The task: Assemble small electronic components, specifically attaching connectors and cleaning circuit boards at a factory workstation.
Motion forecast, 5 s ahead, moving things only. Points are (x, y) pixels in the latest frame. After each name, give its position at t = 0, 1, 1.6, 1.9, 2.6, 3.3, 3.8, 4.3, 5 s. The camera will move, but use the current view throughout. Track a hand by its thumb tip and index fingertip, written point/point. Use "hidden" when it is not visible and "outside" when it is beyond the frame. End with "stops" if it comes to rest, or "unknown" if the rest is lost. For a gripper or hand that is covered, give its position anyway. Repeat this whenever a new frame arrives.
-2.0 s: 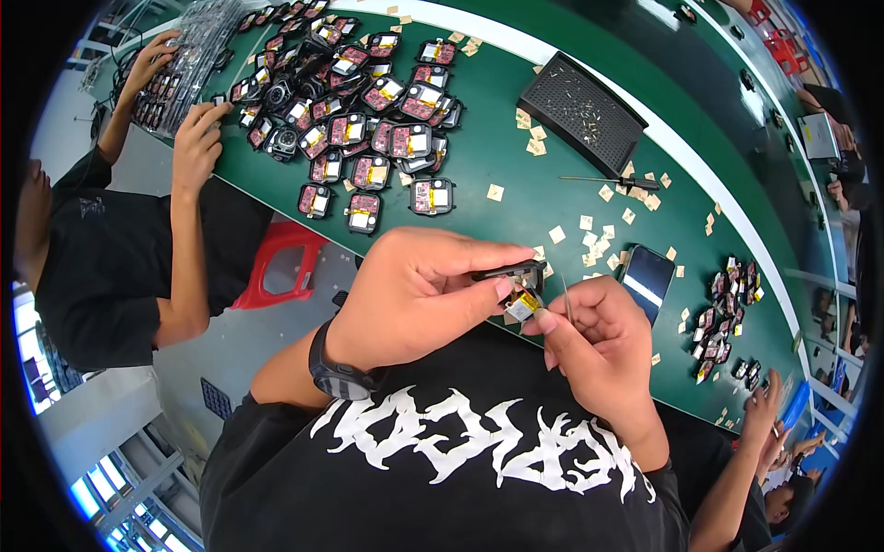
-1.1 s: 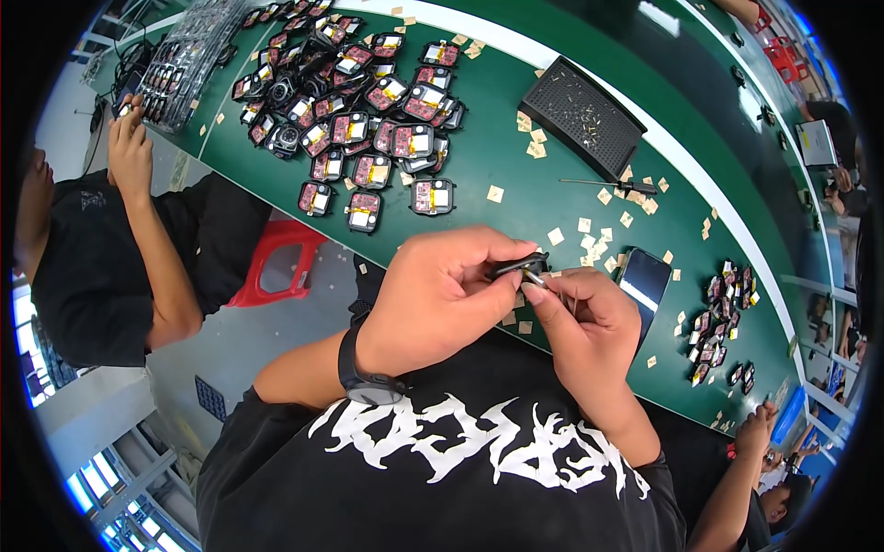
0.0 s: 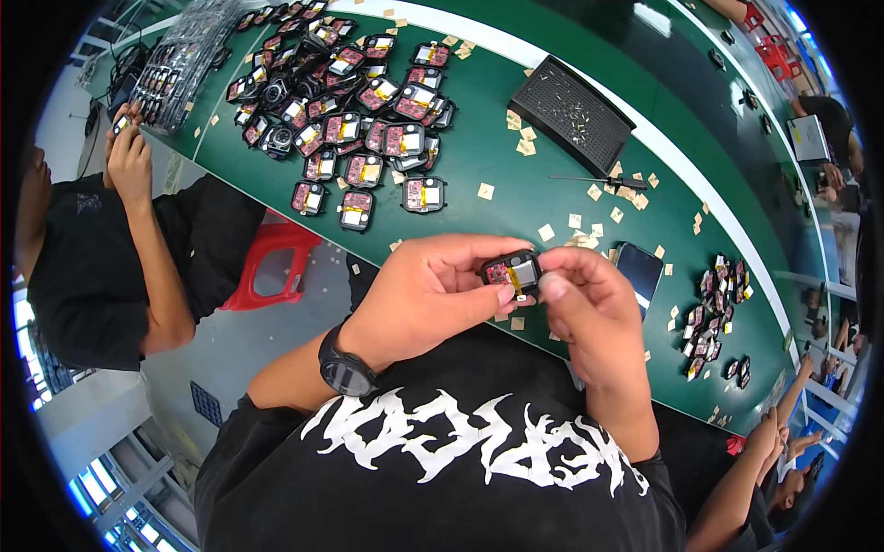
black watch module with red circuit board and battery: (511, 275) (532, 309) (530, 329) (531, 323) (533, 321) (530, 323) (518, 299) (522, 308) (518, 316)
metal tweezers: hidden (545, 339) (537, 354) (536, 352) (537, 351) (532, 353) (537, 343) (530, 338) (518, 344)
left hand: (500, 291)/(523, 246) (484, 318)/(554, 270) (475, 328)/(548, 296) (479, 326)/(549, 289) (486, 321)/(554, 288) (490, 327)/(549, 294) (497, 306)/(530, 270) (481, 305)/(538, 272) (483, 310)/(534, 280)
right hand: (544, 283)/(539, 266) (584, 345)/(585, 318) (569, 357)/(567, 342) (569, 356)/(569, 338) (569, 356)/(568, 339) (564, 362)/(562, 341) (579, 349)/(573, 333) (568, 347)/(565, 324) (552, 354)/(550, 330)

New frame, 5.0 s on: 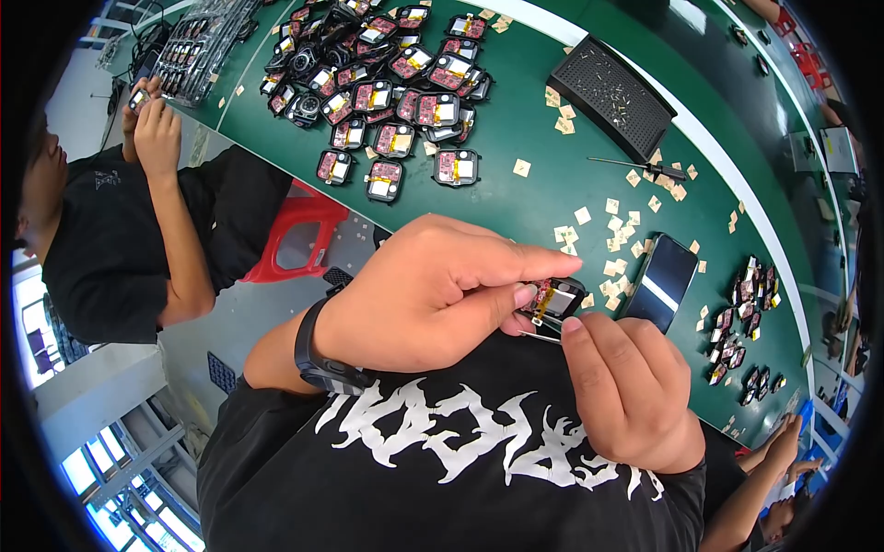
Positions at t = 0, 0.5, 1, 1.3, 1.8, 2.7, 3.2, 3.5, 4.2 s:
black watch module with red circuit board and battery: (551, 301) (548, 295) (542, 275) (542, 288) (535, 289) (344, 115) (262, 130) (257, 123) (235, 134)
metal tweezers: (548, 331) (548, 324) (555, 336) (542, 328) (531, 319) (639, 278) (692, 296) (712, 302) (712, 295)
left hand: (514, 292)/(570, 263) (514, 292)/(566, 264) (518, 277)/(554, 244) (498, 282)/(556, 252) (482, 280)/(550, 256) (317, 129)/(341, 114) (247, 136)/(256, 134) (241, 133)/(250, 130) (230, 140)/(237, 135)
right hand: (582, 344)/(583, 319) (583, 343)/(581, 316) (590, 349)/(591, 326) (579, 344)/(579, 318) (570, 336)/(566, 309) (648, 293)/(654, 288) (690, 312)/(695, 307) (710, 317)/(713, 314) (709, 306)/(712, 302)

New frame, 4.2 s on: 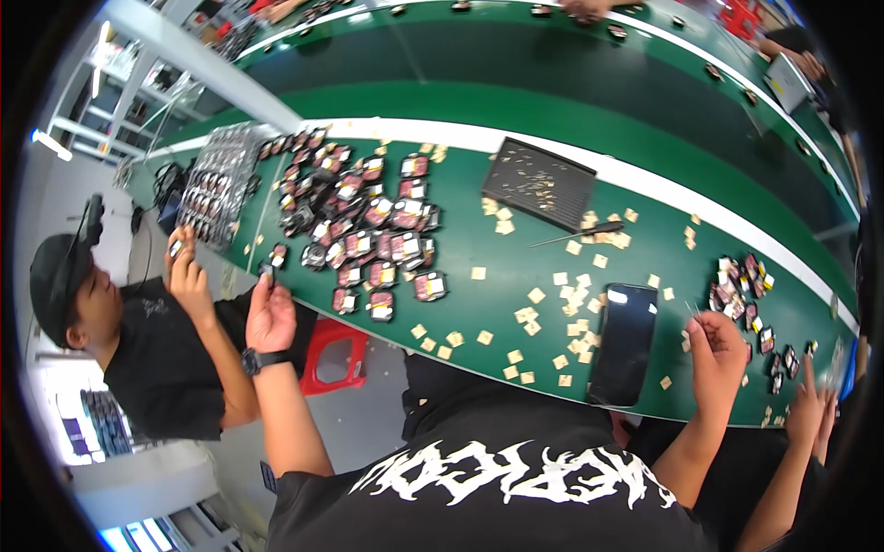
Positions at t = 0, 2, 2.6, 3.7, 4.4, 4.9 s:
black watch module with red circuit board and battery: (267, 273) (329, 287) (302, 273) hidden (299, 279) (299, 279)
black watch module with red circuit board and battery: hidden hidden hidden (737, 311) (651, 303) (610, 307)
metal tweezers: (693, 315) (352, 266) hidden hidden (685, 319) (635, 328)
small tan adhesive backing square: hidden hidden hidden hidden (652, 302) (611, 307)
left hand: (263, 278)/(268, 274) (335, 301)/(344, 296) (337, 333)/(347, 342) (548, 185)/(553, 172) (644, 314)/(655, 281) (604, 319)/(620, 284)
right hand: (693, 326)/(695, 321) (339, 297)/(351, 278) (310, 289)/(313, 251) (729, 319)/(749, 301) (669, 337)/(680, 296) (624, 344)/(635, 344)

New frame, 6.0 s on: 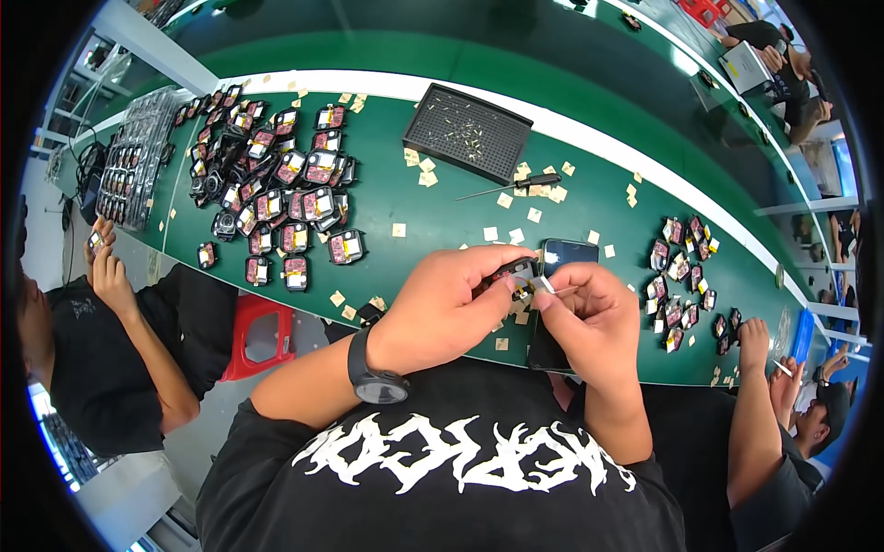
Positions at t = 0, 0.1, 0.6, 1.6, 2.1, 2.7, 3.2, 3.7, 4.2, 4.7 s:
black watch module with red circuit board and battery: (515, 276) (515, 275) (526, 276) (534, 284) (535, 286) (530, 291) (532, 304) (544, 306) (528, 320) (516, 317)
metal tweezers: (569, 290) (570, 290) hidden hidden hidden hidden hidden hidden hidden (578, 310)
small tan adhesive backing square: hidden hidden hidden (571, 310) (576, 310) (582, 311) (558, 344) (567, 316) (574, 290) (580, 287)
left hand: (508, 287)/(526, 261) (509, 286)/(527, 260) (515, 288)/(533, 260) (517, 300)/(546, 262) (521, 303)/(546, 266) (520, 304)/(543, 274) (522, 310)/(545, 299) (521, 322)/(552, 286) (513, 335)/(548, 297) (510, 332)/(531, 292)
right hand: (541, 296)/(547, 288) (540, 293)/(547, 284) (541, 295)/(545, 284) (552, 306)/(555, 288) (545, 304)/(544, 292) (552, 309)/(558, 299) (544, 325)/(554, 315) (550, 321)/(555, 313) (532, 323)/(542, 316) (525, 317)/(528, 306)

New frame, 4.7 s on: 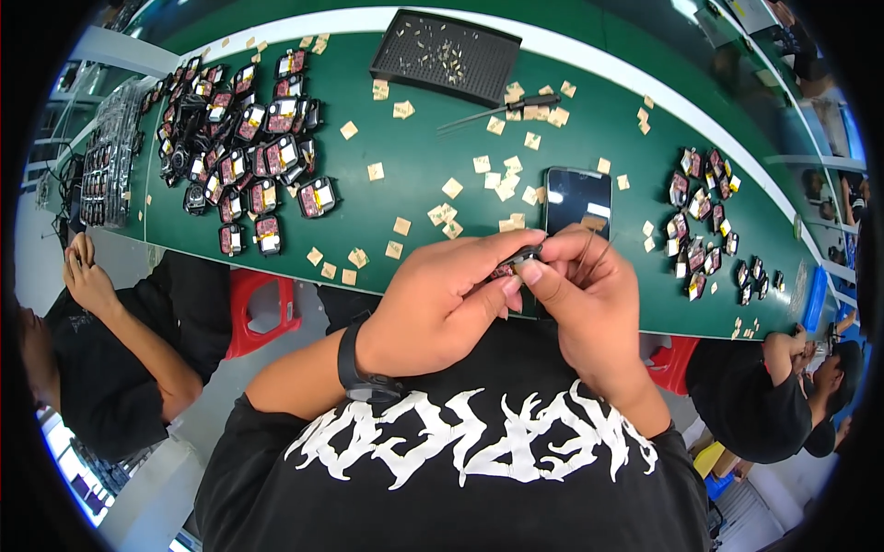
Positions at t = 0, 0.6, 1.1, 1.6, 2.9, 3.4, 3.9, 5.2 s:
black watch module with red circuit board and battery: (515, 262) (493, 246) (491, 271) (493, 274) (160, 215) (135, 211) stops
black watch module with red circuit board and battery: hidden hidden hidden hidden (694, 171) (615, 192) (522, 204) (500, 221)
metal tweezers: (591, 251) (551, 325) (548, 346) (545, 367) hidden hidden hidden hidden
small tan adhesive backing square: (593, 224) (526, 315) (552, 345) (523, 366) hidden hidden hidden hidden
left hand: (511, 280)/(534, 231) (498, 277)/(509, 214) (467, 289)/(507, 225) (468, 297)/(512, 223) (155, 215)/(154, 214) (463, 236)/(464, 144) (534, 224)/(541, 179) (495, 247)/(519, 228)
right hand: (529, 261)/(532, 248) (530, 285)/(519, 244) (528, 299)/(518, 264) (524, 318)/(507, 301) (697, 187)/(699, 147) (608, 217)/(626, 152) (605, 257)/(584, 226) (521, 242)/(538, 235)

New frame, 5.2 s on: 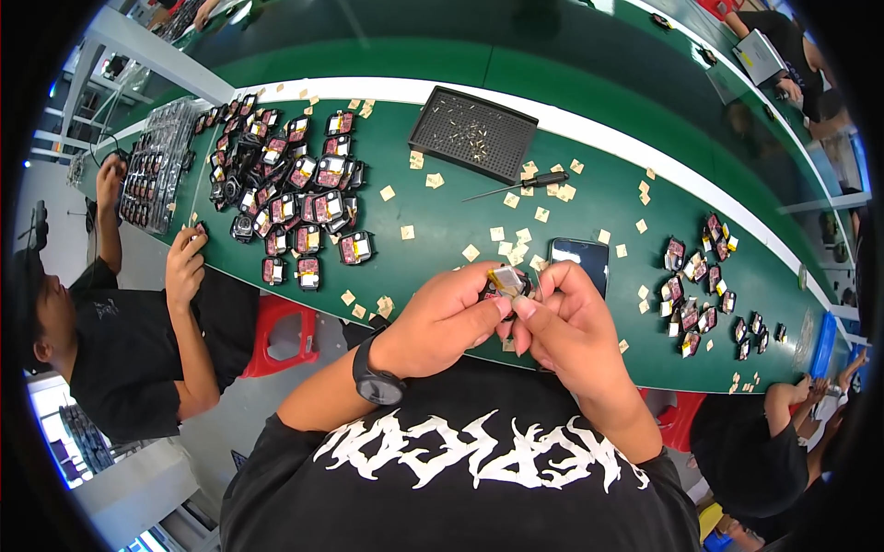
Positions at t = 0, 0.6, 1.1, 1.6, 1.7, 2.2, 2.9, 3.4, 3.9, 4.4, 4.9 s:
black watch module with red circuit board and battery: (507, 284) (510, 294) (510, 307) (507, 309) (509, 311) (512, 316) (493, 310) (498, 314) (506, 321) (468, 308) (422, 305)
metal tweezers: hidden (544, 302) (583, 312) (565, 361) (574, 356) (550, 345) (536, 346) (555, 332) hidden hidden hidden
small tan adhesive backing square: hidden hidden (571, 289) (528, 344) (530, 334) (527, 329) (514, 330) (542, 305) (570, 279) (563, 270) hidden
left hand: (501, 305)/(524, 290) (501, 314)/(518, 285) (503, 315)/(528, 309) (498, 326)/(520, 301) (498, 328)/(521, 299) (501, 336)/(523, 296) (488, 330)/(514, 311) (486, 327)/(503, 311) (490, 340)/(511, 316) (482, 312)/(496, 314) (406, 316)/(449, 303)
right hand: (522, 302)/(538, 297) (525, 317)/(543, 312) (551, 325)/(561, 289) (531, 342)/(517, 332) (537, 338)/(522, 328) (528, 326)/(531, 318) (532, 333)/(513, 314) (512, 332)/(512, 316) (509, 327)/(520, 308) (546, 298)/(537, 303) (540, 320)/(576, 344)

